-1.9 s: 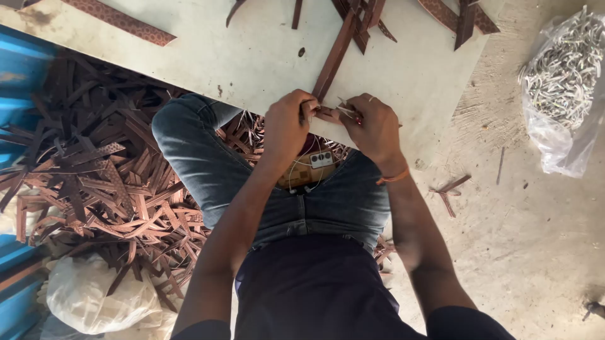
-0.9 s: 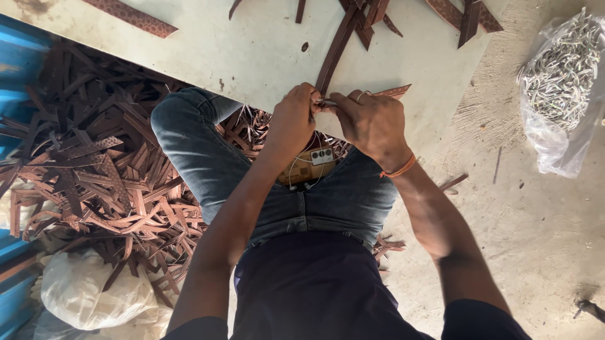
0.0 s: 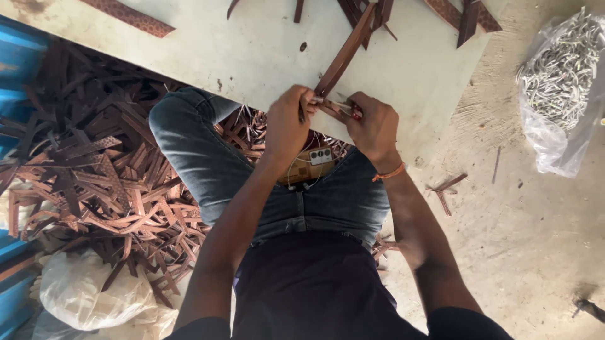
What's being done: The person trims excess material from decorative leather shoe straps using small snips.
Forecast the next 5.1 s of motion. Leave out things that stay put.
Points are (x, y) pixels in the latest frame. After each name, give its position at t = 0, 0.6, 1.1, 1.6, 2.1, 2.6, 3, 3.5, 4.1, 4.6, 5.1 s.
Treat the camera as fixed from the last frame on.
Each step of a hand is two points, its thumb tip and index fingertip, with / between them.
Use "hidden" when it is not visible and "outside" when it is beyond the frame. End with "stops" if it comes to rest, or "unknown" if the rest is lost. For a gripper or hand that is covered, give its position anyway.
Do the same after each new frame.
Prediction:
small red-handled snips: (349, 109) (337, 102) (332, 98) (326, 100) (331, 105) (325, 101) (329, 102) (328, 103) (326, 101) (326, 100) (319, 97)
left hand: (311, 95)/(312, 96) (313, 100)/(314, 94) (309, 98)/(311, 98) (309, 92)/(311, 96) (305, 92)/(306, 95) (306, 86)/(308, 90) (312, 89)/(307, 88) (308, 99)/(301, 97) stops
right hand: (347, 112)/(350, 103) (337, 105)/(339, 94) (337, 100)/(334, 93) (329, 102)/(327, 95) (332, 105)/(327, 97) (328, 104)/(324, 96) (329, 103)/(325, 97) (334, 107)/(329, 96) (328, 104)/(324, 96) (329, 103)/(324, 96) (319, 97)/(323, 93)

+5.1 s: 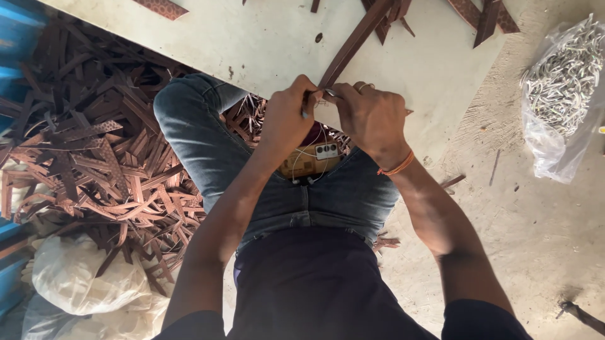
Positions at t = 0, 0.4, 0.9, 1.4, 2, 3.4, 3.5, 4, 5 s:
small red-handled snips: (332, 93) (339, 99) (332, 95) (331, 94) (333, 101) (347, 96) (376, 89) (477, 65) (497, 6)
left hand: (318, 94)/(312, 92) (307, 88)/(306, 91) (300, 84)/(303, 90) (306, 89)/(307, 91) (301, 93)/(300, 95) (269, 133)/(273, 125) (269, 133)/(272, 125) (282, 128)/(284, 124) (287, 135)/(287, 128)
right hand: (332, 93)/(336, 89) (341, 100)/(338, 94) (331, 97)/(336, 93) (330, 96)/(335, 91) (329, 101)/(329, 93) (349, 98)/(340, 77) (383, 83)/(372, 69) (466, 50)/(475, 50) (462, 2)/outside

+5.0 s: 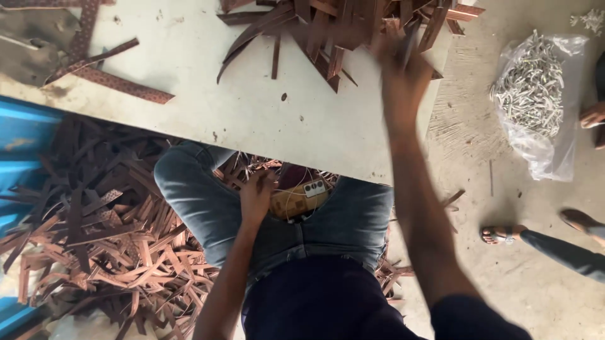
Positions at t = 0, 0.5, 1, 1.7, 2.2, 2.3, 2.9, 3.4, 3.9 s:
small red-handled snips: (406, 49) (423, 254) (408, 229) (371, 168) (331, 141) (330, 137) (332, 146) (318, 144) (309, 144)
brown leather sandal strap: (348, 36) (327, 166) (354, 162) (306, 140) (292, 119) (291, 120) (307, 120) stops
left hand: (272, 176)/(272, 170) (317, 169)/(326, 162) (343, 177)/(347, 162) (307, 149)/(307, 136) (290, 139)/(289, 128) (290, 139)/(289, 129) (297, 139)/(299, 137) stops
right hand: (380, 51)/(379, 45) (423, 234)/(416, 232) (469, 207)/(460, 199) (352, 158)/(358, 145) (325, 137)/(327, 124) (325, 133)/(327, 129) (321, 145)/(326, 138) (318, 144)/(314, 134) (308, 144)/(308, 138)

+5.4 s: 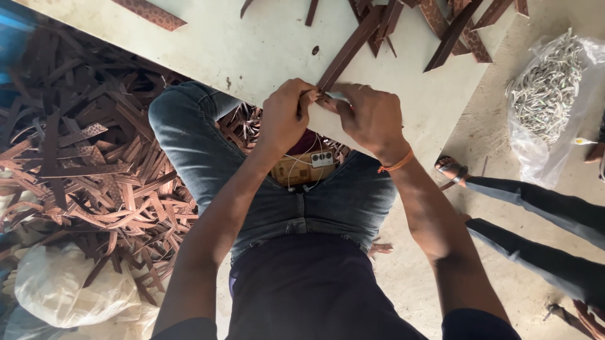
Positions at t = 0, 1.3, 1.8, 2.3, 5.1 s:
small red-handled snips: (331, 98) (336, 99) (330, 92) (320, 94) (363, 111)
left hand: (309, 93)/(309, 92) (307, 87)/(310, 89) (304, 89)/(309, 91) (298, 90)/(297, 87) unknown
right hand: (336, 100)/(336, 90) (329, 98)/(338, 93) (332, 95)/(337, 91) (322, 98)/(328, 91) (342, 104)/(341, 94)

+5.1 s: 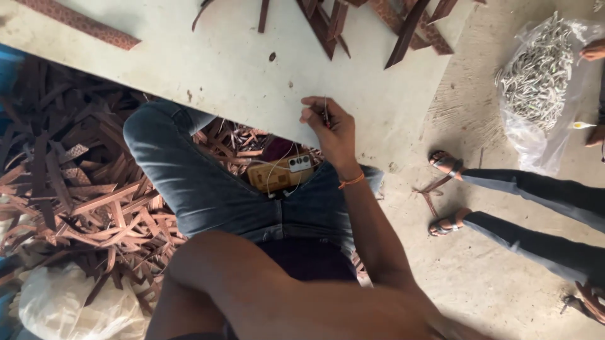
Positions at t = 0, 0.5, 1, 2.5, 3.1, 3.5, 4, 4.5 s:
small red-handled snips: (327, 116) (323, 120) (328, 117) (322, 146) (303, 138) (331, 136) (329, 91) (310, 117)
brown leather sandal strap: hidden hidden hidden (296, 68) (285, 90) (303, 82) (291, 75) (298, 77)
right hand: (306, 112)/(303, 102) (302, 115)/(300, 105) (309, 106)/(307, 98) (307, 143)/(309, 127) (287, 139)/(300, 119) (323, 134)/(326, 113) (331, 96)/(322, 68) (288, 116)/(293, 106)

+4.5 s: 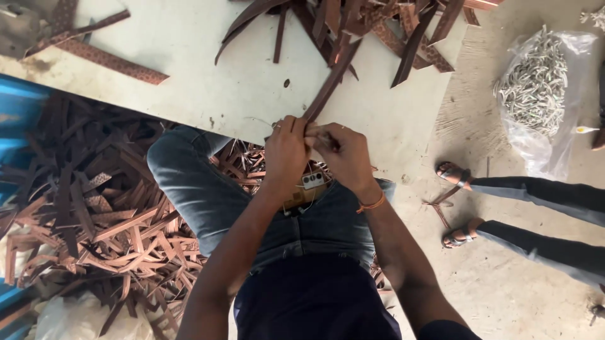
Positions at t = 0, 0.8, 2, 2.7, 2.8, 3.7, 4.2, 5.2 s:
small red-handled snips: (329, 142) (341, 136) (325, 138) (327, 135) (324, 132) (317, 134) (316, 134) (355, 126)
left hand: (308, 138)/(303, 124) (310, 132)/(309, 127) (316, 134)/(315, 131) (313, 137)/(314, 131) (315, 142)/(317, 131) (304, 130)/(303, 131) (310, 138)/(307, 135) (306, 128)/(303, 129)
right hand: (308, 141)/(312, 131) (326, 139)/(337, 131) (322, 139)/(326, 132) (329, 136)/(327, 130) (322, 133)/(328, 130) (324, 135)/(323, 131) (323, 134)/(320, 128) (349, 132)/(347, 105)

